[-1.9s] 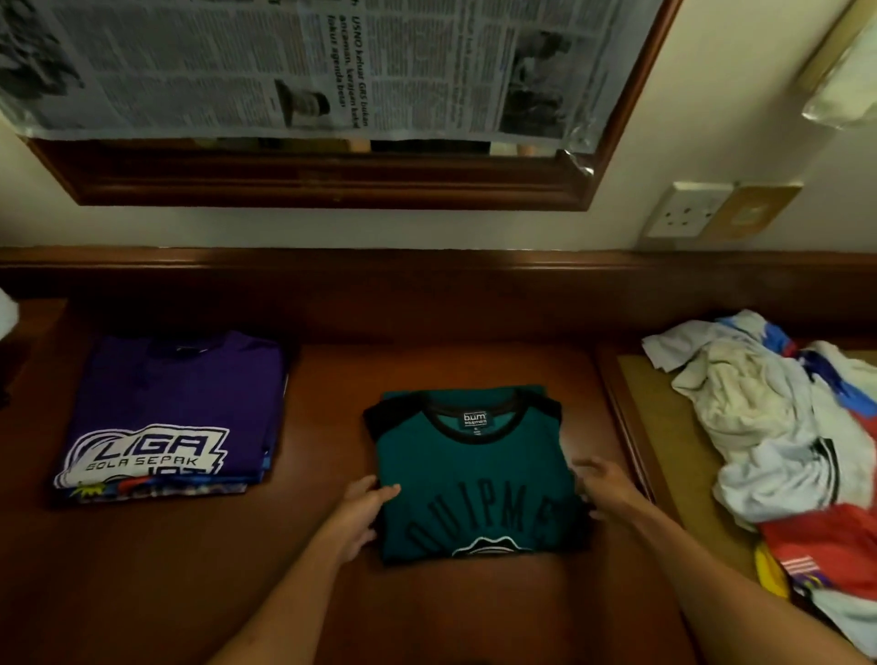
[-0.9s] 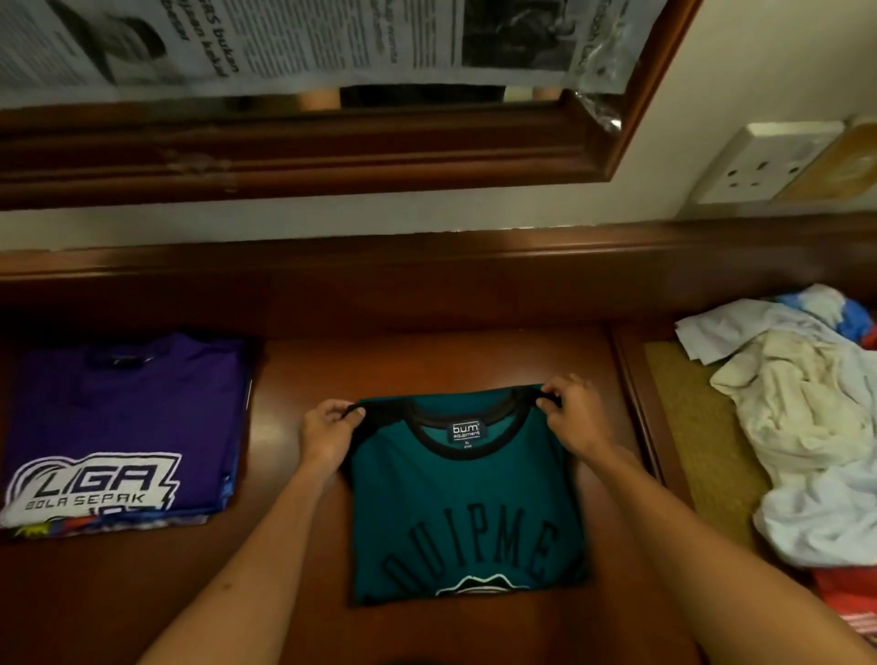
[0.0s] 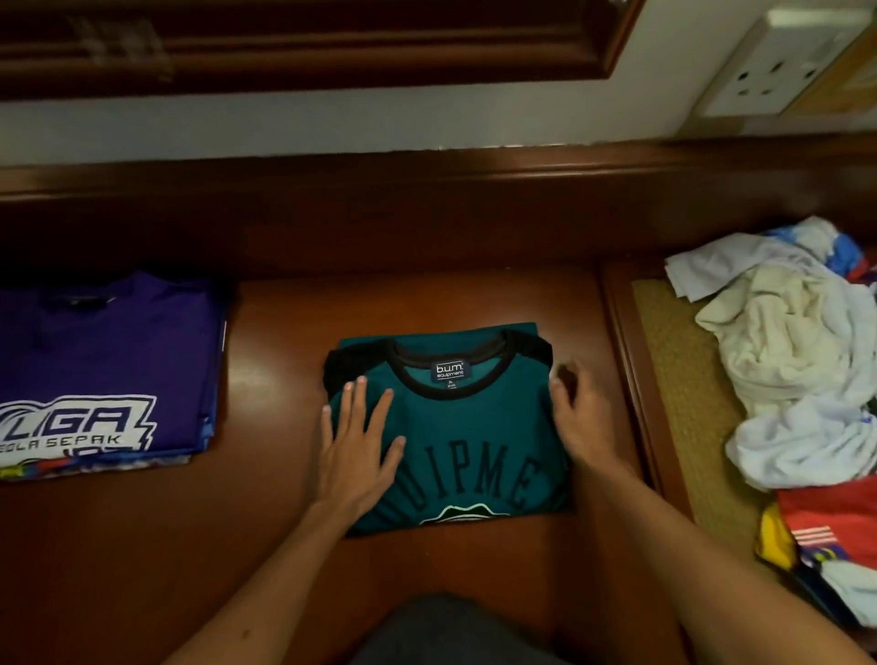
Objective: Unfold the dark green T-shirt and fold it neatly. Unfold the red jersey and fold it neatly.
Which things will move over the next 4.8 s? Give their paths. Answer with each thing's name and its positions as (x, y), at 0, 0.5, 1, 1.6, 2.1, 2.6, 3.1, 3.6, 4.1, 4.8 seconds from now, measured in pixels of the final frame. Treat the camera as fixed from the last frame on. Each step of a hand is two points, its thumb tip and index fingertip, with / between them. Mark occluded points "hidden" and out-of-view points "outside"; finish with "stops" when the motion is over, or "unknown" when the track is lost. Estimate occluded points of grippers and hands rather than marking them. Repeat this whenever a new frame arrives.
dark green T-shirt: (448, 429) (449, 434) (444, 434) (461, 479) (470, 511) (302, 490) (48, 393) (107, 384) (111, 382) (104, 387)
left hand: (397, 434)/(380, 392) (415, 492)/(402, 439) (379, 480)/(344, 461) (394, 505)/(368, 494) (400, 535)/(388, 480) (203, 486)/(198, 416) outside (31, 433)/(14, 393) (63, 374)/(52, 333) (114, 405)/(105, 357)
right hand: (555, 378)/(565, 360) (568, 464)/(575, 473) (527, 472)/(541, 475) (528, 485)/(563, 461) (535, 519)/(541, 451) (371, 480)/(398, 398) (113, 427)/(168, 343) (180, 417)/(209, 360) (120, 371)/(165, 325) (199, 407)/(226, 348)

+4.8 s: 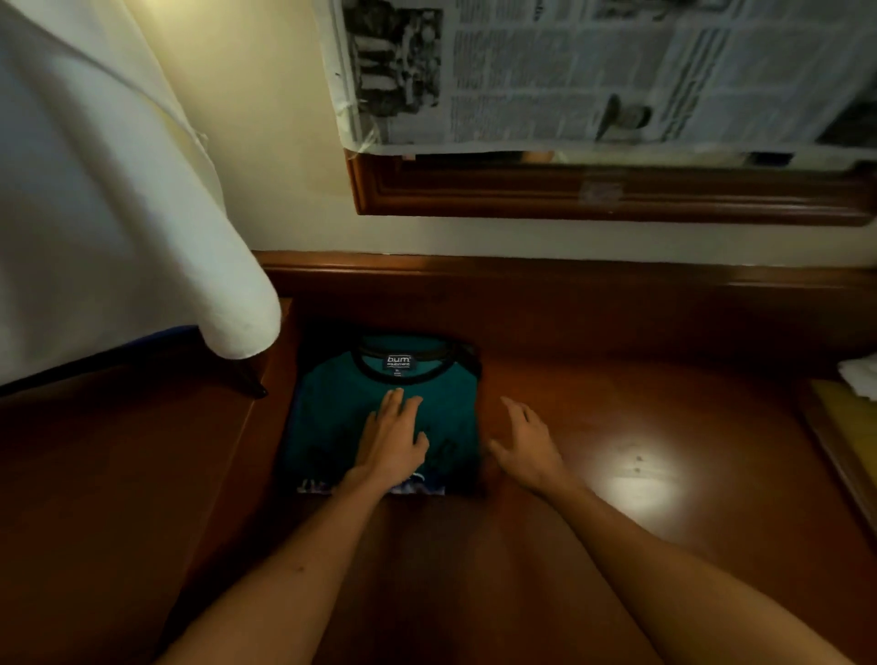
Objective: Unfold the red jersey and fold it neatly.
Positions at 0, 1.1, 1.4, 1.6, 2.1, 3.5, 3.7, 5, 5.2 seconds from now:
red jersey: outside outside outside outside outside (692, 598) (704, 585) (684, 582) (728, 664)
left hand: (424, 429)/(416, 391) outside outside outside outside (617, 515)/(613, 539) (621, 480)/(624, 503) outside outside
right hand: (489, 439)/(505, 395) outside outside outside outside (855, 530)/(843, 545) (865, 502)/(851, 511) outside outside

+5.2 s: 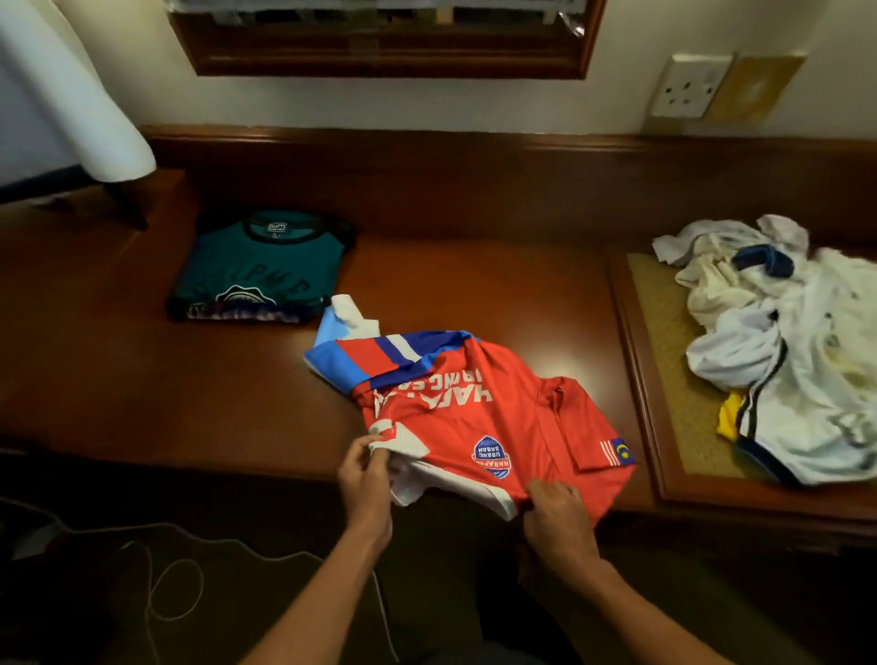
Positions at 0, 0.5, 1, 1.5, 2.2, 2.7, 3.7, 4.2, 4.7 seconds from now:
red jersey: (469, 418) outside outside (428, 616) (414, 594) (460, 522) (493, 367) (483, 334) (481, 336)
left hand: (385, 446)/(390, 438) outside (290, 638)/(293, 624) (246, 519)/(257, 511) (191, 430)/(229, 414) (306, 433)/(329, 395) (373, 239)/(392, 209) (395, 258)/(396, 254) (458, 269)/(451, 260)
right hand: (536, 518)/(529, 506) outside (560, 626)/(570, 661) (621, 614)/(626, 611) (651, 544)/(646, 469) (746, 493)/(677, 410) (664, 268)/(629, 228) (602, 259)/(603, 248) (510, 268)/(517, 254)

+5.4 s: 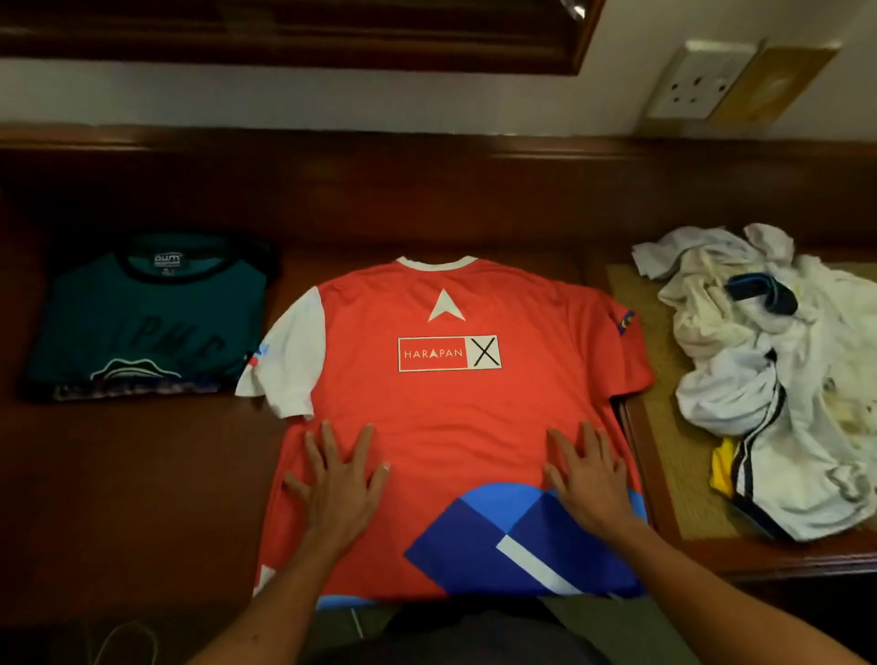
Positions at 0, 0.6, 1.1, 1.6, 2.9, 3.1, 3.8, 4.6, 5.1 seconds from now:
red jersey: (449, 432) (459, 440) (503, 397) (530, 371) (508, 371) (488, 375) (482, 432) (416, 405) (377, 365)
left hand: (386, 462)/(368, 424) (406, 444)/(402, 406) (642, 322)/(623, 320) (655, 325)/(653, 312) (627, 294)/(615, 290) (611, 332)/(600, 309) (475, 372)/(452, 346) (242, 379)/(244, 380) (179, 296)/(183, 302)
right hand: (549, 468)/(556, 438) (613, 457)/(626, 426) (648, 372)/(641, 393) (665, 363)/(671, 362) (631, 360)/(632, 341) (647, 348)/(657, 328) (549, 358)/(549, 327) (291, 359)/(276, 331) (234, 308)/(252, 319)

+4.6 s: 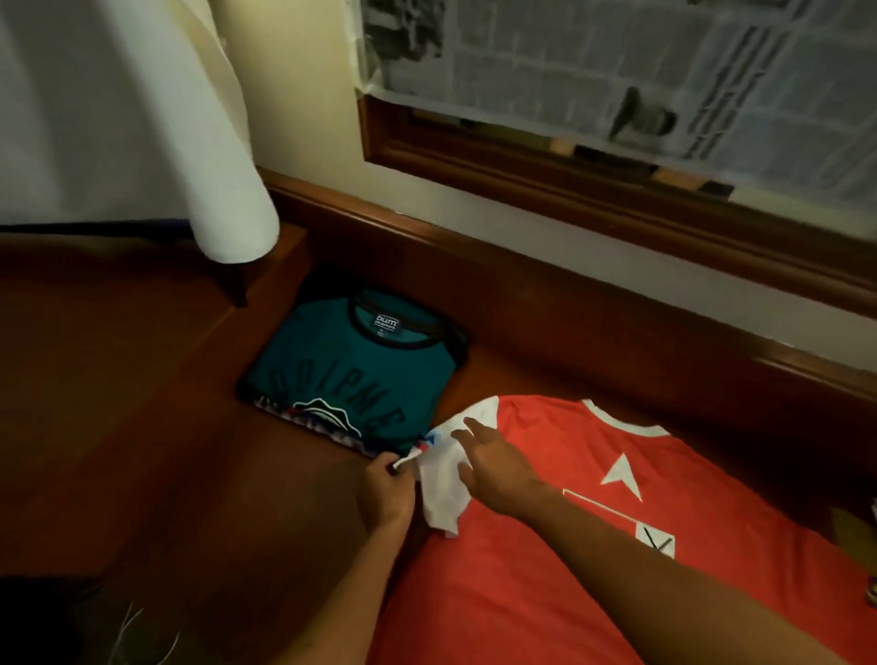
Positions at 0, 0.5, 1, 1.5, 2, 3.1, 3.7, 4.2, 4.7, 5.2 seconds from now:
red jersey: (575, 583) (553, 520) (544, 530) (579, 561) (596, 590) (598, 650) (576, 632) (554, 609) (556, 612) (619, 640)
left hand: (410, 462)/(409, 463) (396, 368)/(392, 370) (384, 432)/(376, 382) (437, 424)/(425, 396) (574, 435)/(572, 407) outside/(406, 655) (397, 570)/(413, 555) (390, 501)/(421, 498) (409, 489)/(429, 497) (563, 542)/(561, 533)
right hand: (463, 466)/(455, 429) (426, 389)/(434, 403) (423, 380)/(426, 385) (488, 422)/(495, 399) (660, 477)/(671, 456) outside outside outside outside outside

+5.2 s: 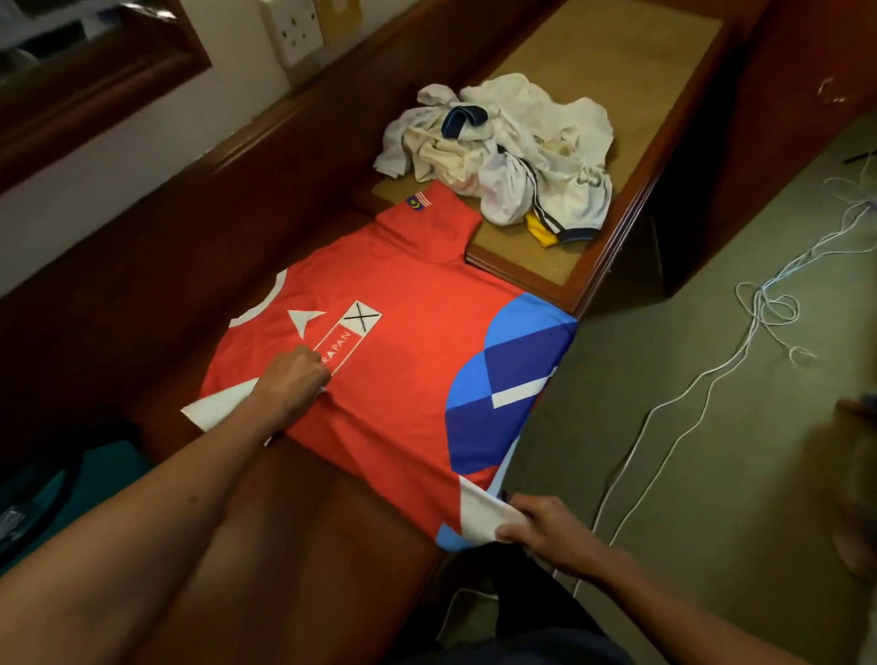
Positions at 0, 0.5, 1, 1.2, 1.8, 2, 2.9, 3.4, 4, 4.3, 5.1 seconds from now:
red jersey: (404, 363) (419, 352) (418, 350) (419, 352) (424, 356) (423, 354) (419, 349) (413, 344) (407, 348) (413, 348) (402, 341)
left hand: (320, 382)/(317, 381) (363, 416)/(355, 394) (402, 477)/(400, 488) (428, 486)/(421, 514) (460, 520)/(438, 521) (428, 509)/(414, 501) (289, 380)/(287, 385) (273, 327)/(279, 327) (286, 359)/(260, 353) (302, 346)/(275, 343) (251, 344)/(252, 348)
right hand: (499, 530)/(508, 530) (527, 474)/(524, 483) (519, 462)/(523, 463) (514, 456)/(513, 459) (492, 440)/(485, 434) (463, 437)/(442, 422) (362, 358)/(354, 363) (348, 339)/(348, 342) (358, 330)/(364, 325) (360, 323)/(370, 318) (338, 405)/(302, 398)

